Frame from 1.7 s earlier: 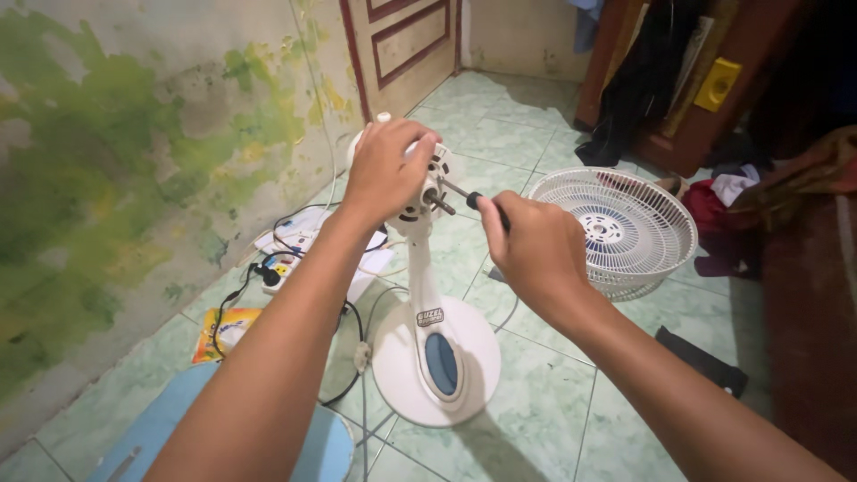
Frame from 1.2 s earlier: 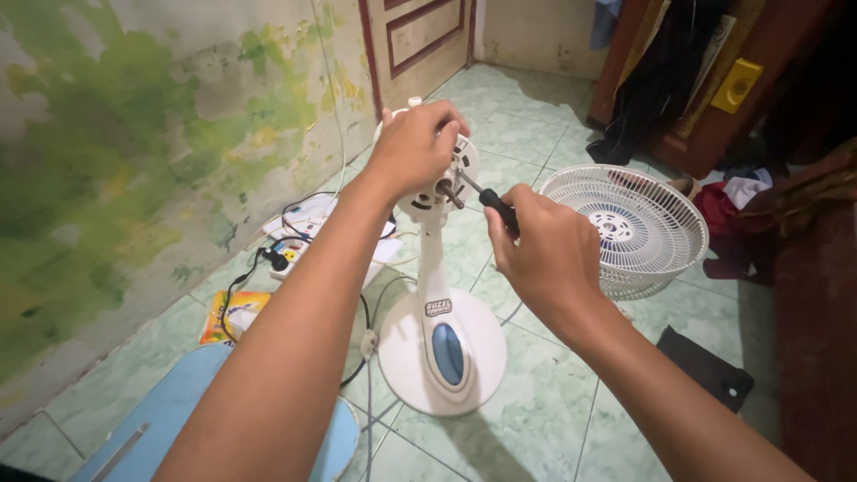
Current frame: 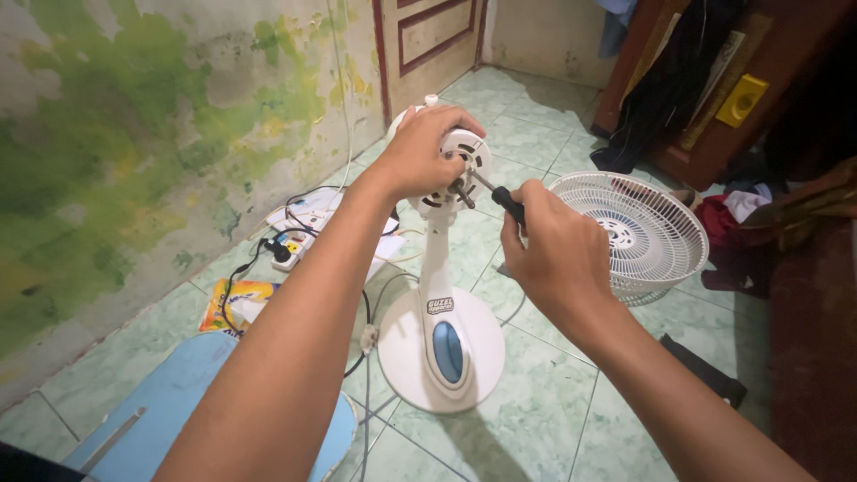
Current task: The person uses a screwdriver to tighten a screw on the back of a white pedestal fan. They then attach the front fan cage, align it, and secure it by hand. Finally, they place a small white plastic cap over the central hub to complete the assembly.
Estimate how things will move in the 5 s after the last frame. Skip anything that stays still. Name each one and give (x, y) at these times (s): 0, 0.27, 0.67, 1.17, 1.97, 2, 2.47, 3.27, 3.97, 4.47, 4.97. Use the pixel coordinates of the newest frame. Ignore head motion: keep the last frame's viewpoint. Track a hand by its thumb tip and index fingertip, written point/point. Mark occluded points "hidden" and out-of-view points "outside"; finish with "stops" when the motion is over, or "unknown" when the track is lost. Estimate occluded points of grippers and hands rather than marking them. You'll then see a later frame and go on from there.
right hand: (505, 216)/(520, 206) (501, 213)/(529, 226) (504, 219)/(527, 204) (495, 213)/(527, 224) (492, 214)/(517, 219) (491, 213)/(517, 219) (497, 210)/(522, 212) (499, 217)/(523, 217) stops

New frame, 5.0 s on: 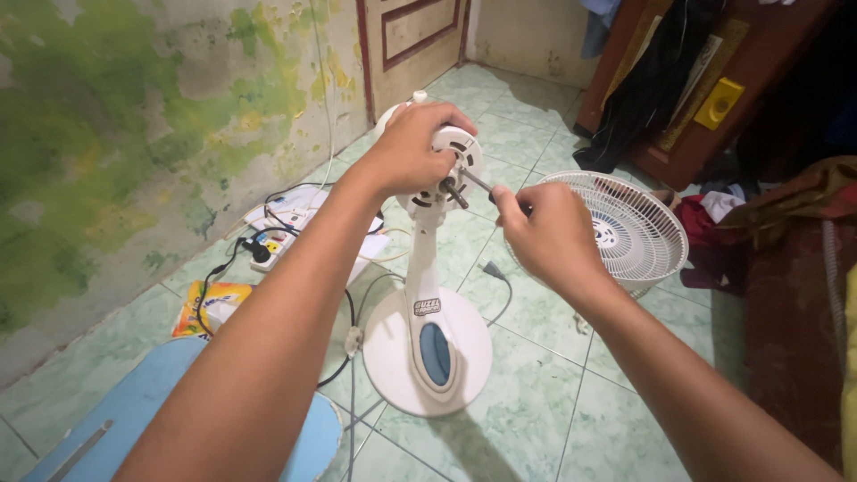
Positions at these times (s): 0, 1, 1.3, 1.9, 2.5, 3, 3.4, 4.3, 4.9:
right hand: (493, 198)/(509, 219) (497, 216)/(514, 206) (482, 209)/(509, 225) (491, 213)/(510, 212) (495, 219)/(513, 207) (494, 213)/(513, 218) (492, 211)/(513, 218) stops

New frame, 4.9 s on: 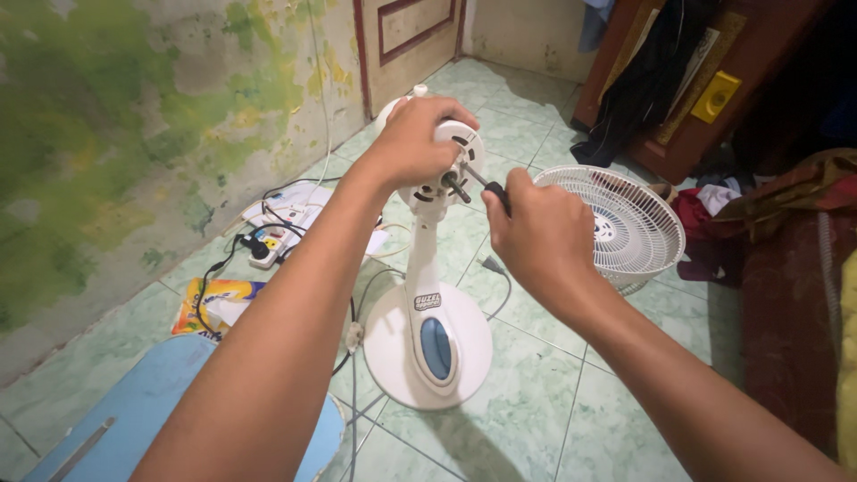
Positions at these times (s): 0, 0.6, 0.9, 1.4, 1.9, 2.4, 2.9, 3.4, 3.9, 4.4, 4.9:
black-handled screwdriver: (494, 190) (492, 190) (493, 192) (491, 191) (491, 191) (496, 192) (452, 206) (444, 207) stops
left hand: (449, 148)/(469, 127) (449, 147)/(468, 127) (447, 146)/(468, 126) (449, 147)/(469, 128) (450, 148)/(470, 128) (451, 147)/(468, 128) (432, 117)/(467, 106) (429, 121)/(465, 116) (439, 114)/(468, 115) stops
right hand: (487, 198)/(512, 209) (499, 205)/(510, 208) (489, 198)/(512, 219) (500, 205)/(512, 207) (486, 207)/(508, 213) (492, 205)/(516, 212) (456, 225)/(475, 218) (447, 225)/(467, 221) (448, 223)/(467, 222) (444, 221)/(466, 218) (442, 221)/(456, 209)

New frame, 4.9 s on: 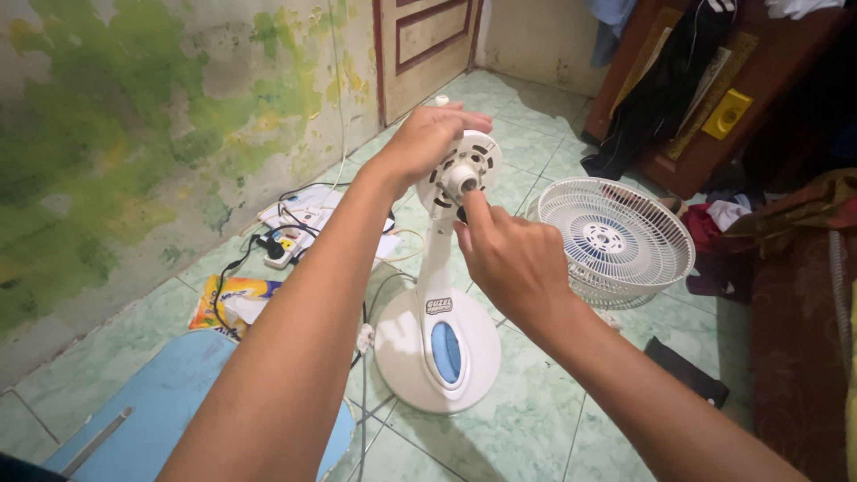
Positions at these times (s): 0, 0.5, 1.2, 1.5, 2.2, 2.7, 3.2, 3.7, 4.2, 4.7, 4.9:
black-handled screwdriver: (462, 212) (461, 209) (509, 247) (493, 226) (487, 227) (484, 226) (481, 224) (479, 224) (487, 229) (537, 202) (514, 192)
right hand: (463, 228)/(477, 216) (458, 224)/(474, 216) (508, 256)/(522, 248) (491, 239)/(504, 233) (485, 238)/(497, 235) (485, 239)/(495, 233) (488, 239)/(489, 230) (481, 242)/(487, 222) (486, 243)/(492, 227) (529, 215)/(537, 197) (513, 207)/(522, 184)

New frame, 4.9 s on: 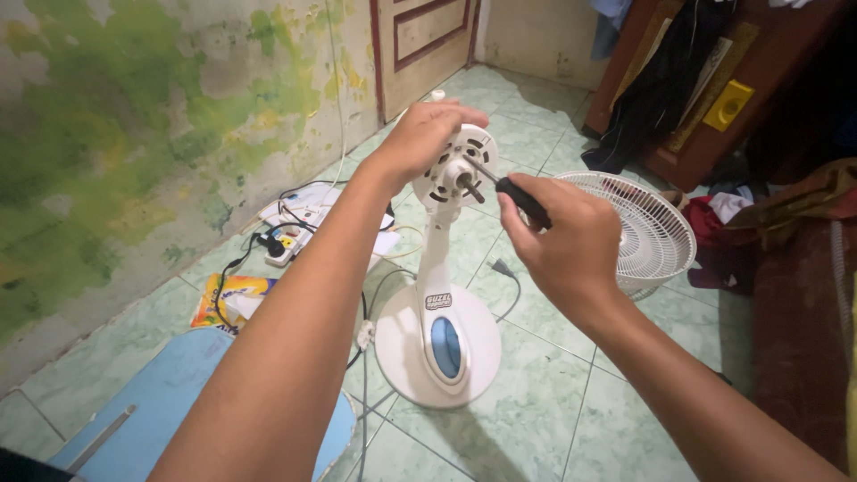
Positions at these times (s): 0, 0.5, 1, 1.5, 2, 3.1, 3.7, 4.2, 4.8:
black-handled screwdriver: (505, 186) (497, 181) (499, 179) (490, 177) (493, 174) (508, 181) (519, 184) hidden hidden
left hand: (453, 121)/(481, 126) (455, 120)/(483, 124) (455, 120)/(484, 126) (454, 122)/(484, 127) (455, 124)/(486, 126) (462, 140)/(487, 127) (461, 178)/(495, 130) (569, 215)/(555, 202) (579, 293)/(596, 261)
right hand: (504, 201)/(513, 178) (494, 196)/(504, 172) (493, 192)/(504, 174) (486, 190)/(495, 176) (485, 189)/(496, 184) (501, 197)/(499, 175) (512, 184)/(520, 183) (700, 231)/(717, 217) (726, 336)/(721, 331)

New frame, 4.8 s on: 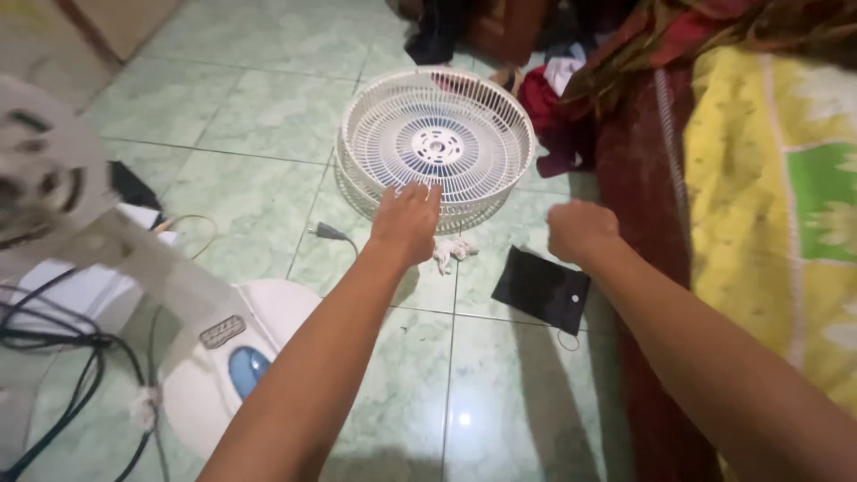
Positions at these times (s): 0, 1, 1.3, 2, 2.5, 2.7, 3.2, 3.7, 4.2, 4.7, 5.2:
round white fan cage: (437, 146) (436, 139) (451, 131) (454, 101) (440, 92) (385, 117) (212, 189) (214, 172) (199, 175) (194, 172) (201, 174)
left hand: (423, 230)/(434, 192) (443, 233)/(454, 208) (461, 238)/(471, 205) (381, 188)/(354, 170) (371, 204)/(335, 161) (319, 254)/(300, 209) outside/(17, 247) (36, 292)/(41, 255) outside (33, 297)/outside (36, 296)/outside
right hand: (561, 234)/(559, 229) (556, 182)/(543, 191) (528, 194)/(544, 176) (559, 170)/(560, 146) (547, 172)/(541, 154) (511, 178)/(504, 156) (386, 179)/(382, 161) (369, 147)/(375, 115) (323, 187)/(380, 117) (313, 191)/(373, 97) (307, 190)/(375, 91)

